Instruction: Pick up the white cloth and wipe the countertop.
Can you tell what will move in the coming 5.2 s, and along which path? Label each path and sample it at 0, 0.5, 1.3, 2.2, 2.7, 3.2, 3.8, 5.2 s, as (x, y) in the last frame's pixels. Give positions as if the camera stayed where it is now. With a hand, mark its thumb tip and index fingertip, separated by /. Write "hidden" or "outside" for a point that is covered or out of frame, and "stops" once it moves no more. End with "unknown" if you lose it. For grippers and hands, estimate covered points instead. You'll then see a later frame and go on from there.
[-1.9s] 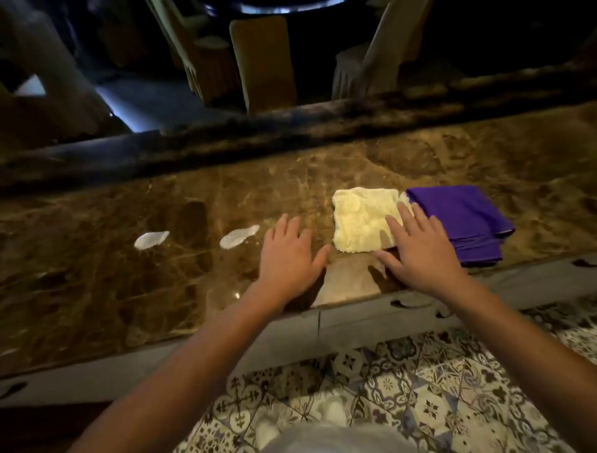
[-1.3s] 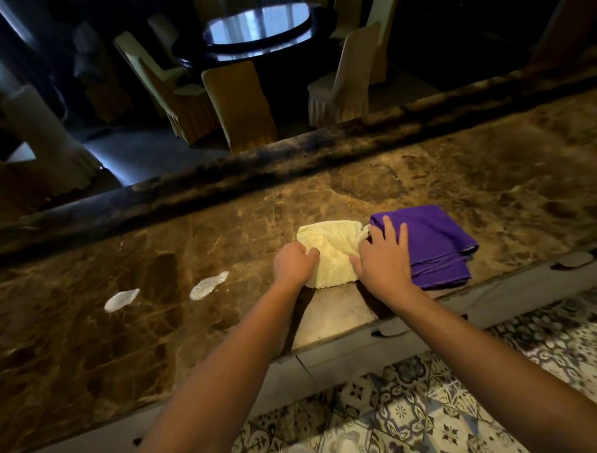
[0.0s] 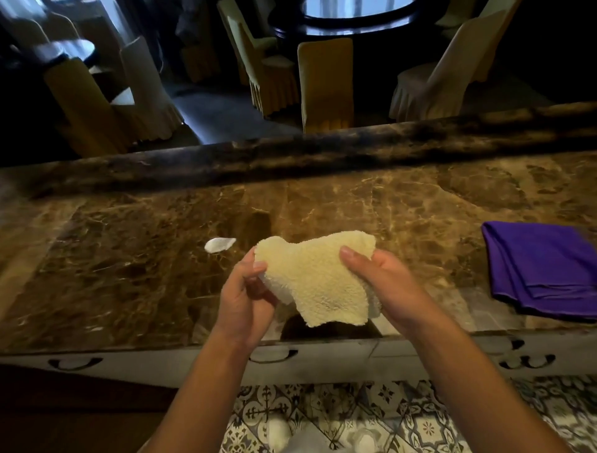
cream white cloth: (319, 276) (221, 266) (315, 211) (305, 208) (293, 287) (292, 219) (320, 213) (281, 273)
left hand: (273, 263)/(286, 247) (209, 267)/(240, 269) (231, 255)/(237, 246) (175, 262)/(161, 247) stops
right hand: (341, 252)/(330, 261) (218, 246)/(226, 240) (316, 200)/(319, 212) (290, 211)/(298, 191) (283, 295)/(292, 269) (276, 223)/(287, 205) (307, 213)/(322, 198) (271, 289)/(268, 265)

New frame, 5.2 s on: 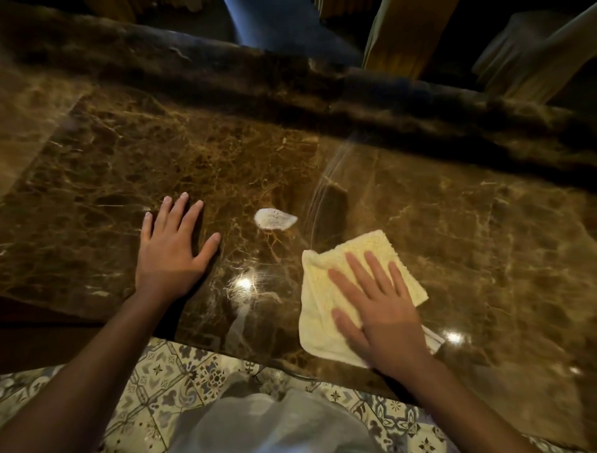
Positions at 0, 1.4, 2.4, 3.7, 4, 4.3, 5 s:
cream white cloth: (359, 297) (342, 316) (376, 265) (395, 255) (307, 329) (253, 278) (213, 311)
left hand: (214, 234)/(196, 201) (212, 235)/(195, 204) (187, 214)/(177, 185) (179, 225)/(173, 193) (177, 222)/(172, 193) (152, 232)/(147, 204) (140, 235)/(136, 206)
right hand: (338, 310)/(336, 272) (316, 313)/(341, 273) (346, 256)/(368, 228) (369, 251)/(379, 226) (272, 341)/(289, 305) (218, 283)/(235, 246) (181, 322)/(193, 282)

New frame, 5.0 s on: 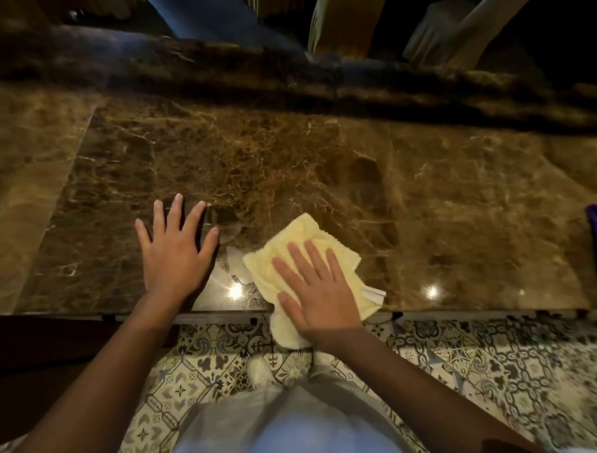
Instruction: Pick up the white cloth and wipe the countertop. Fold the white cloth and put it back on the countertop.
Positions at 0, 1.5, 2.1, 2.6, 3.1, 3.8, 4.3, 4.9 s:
cream white cloth: (306, 277) (331, 260) (386, 198) (274, 241) (338, 320) (278, 315) (283, 306) (392, 357)
left hand: (213, 229)/(197, 204) (212, 230)/(198, 204) (207, 238)/(196, 210) (204, 238)/(195, 209) (204, 238)/(196, 210) (205, 239)/(196, 210) (231, 277)/(260, 282) (381, 316)/(391, 318)
right hand: (282, 292)/(278, 258) (319, 291)/(302, 266) (403, 199)/(389, 179) (277, 263)/(255, 260) (355, 293)/(336, 299) (290, 323)/(265, 325) (310, 300)/(294, 270) (443, 371)/(397, 319)

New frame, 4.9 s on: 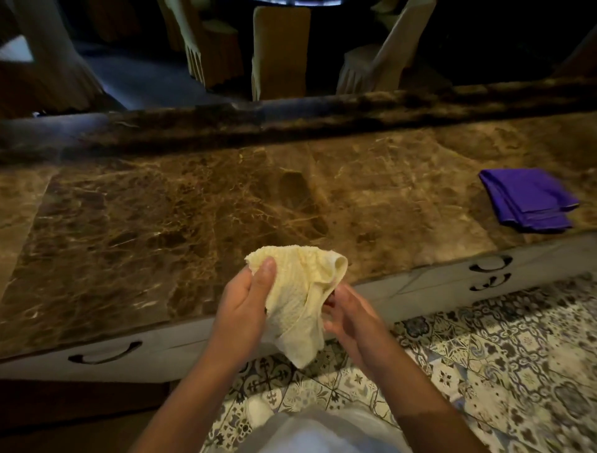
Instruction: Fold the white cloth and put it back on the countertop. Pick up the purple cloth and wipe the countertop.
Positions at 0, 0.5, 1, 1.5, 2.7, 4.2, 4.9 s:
cream white cloth: (297, 294) (459, 337) (529, 320) (502, 249) (450, 215) (438, 209) (438, 209)
purple cloth: (529, 198) (529, 198) (529, 198) (529, 198) (529, 198) (510, 207) (495, 195)
left hand: (273, 259)/(294, 267) (464, 325)/(443, 321) (538, 277)/(527, 288) (495, 235)/(492, 239) (424, 192)/(414, 204) (537, 177)/(533, 186) (518, 166)/(512, 169)
right hand: (324, 287)/(308, 273) (485, 312)/(479, 312) (573, 317)/(501, 312) (519, 234)/(507, 231) (462, 188)/(468, 194) (545, 178)/(539, 178) (550, 156)/(524, 163)

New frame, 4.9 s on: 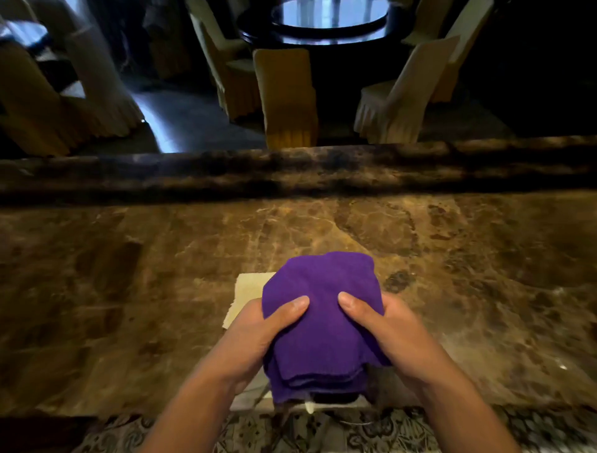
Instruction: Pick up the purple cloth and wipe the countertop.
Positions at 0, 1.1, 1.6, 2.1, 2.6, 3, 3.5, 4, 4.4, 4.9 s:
purple cloth: (323, 323) (18, 353) (57, 284) (114, 322) (138, 224) (62, 315) (84, 239) (94, 287) (62, 234) (54, 303)
left hand: (302, 304)/(315, 300) outside/(0, 332) outside/(13, 282) outside outside outside outside outside outside outside
right hand: (343, 298)/(327, 295) (1, 340)/(17, 339) (35, 280)/(46, 277) (51, 337)/(101, 308) (98, 233)/(125, 215) (2, 343)/(33, 308) (38, 253)/(68, 232) (47, 309)/(80, 280) (21, 247)/(51, 227) (2, 327)/(39, 296)

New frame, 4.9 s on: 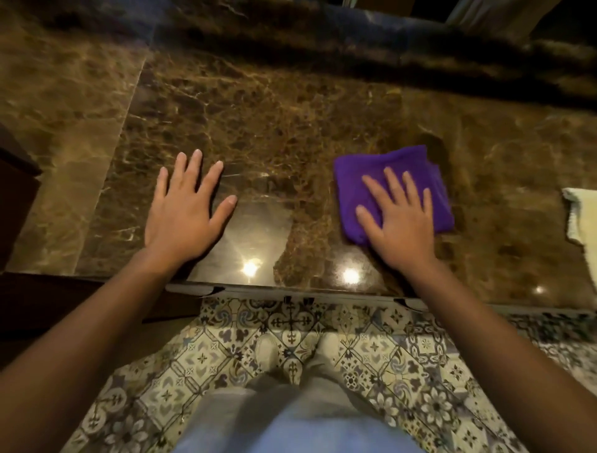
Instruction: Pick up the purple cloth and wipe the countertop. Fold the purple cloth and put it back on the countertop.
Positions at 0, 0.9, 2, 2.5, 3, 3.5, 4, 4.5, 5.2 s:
purple cloth: (392, 193) (508, 252) (456, 147) (304, 171) (331, 242) (290, 176) (331, 255) (352, 268) (353, 303)
left hand: (231, 196)/(216, 161) (229, 196)/(210, 162) (231, 196)/(209, 164) (181, 212)/(170, 183) (178, 212)/(169, 182) (178, 211)/(168, 182) (176, 220)/(165, 192) (203, 243)/(186, 204) (277, 309)/(324, 273)
right hand: (360, 212)/(369, 182) (472, 251)/(486, 229) (422, 138)/(442, 127) (268, 193)/(276, 163) (299, 264)/(305, 227) (252, 196)/(264, 172) (300, 304)/(308, 248) (350, 302)/(344, 263) (380, 312)/(363, 252)

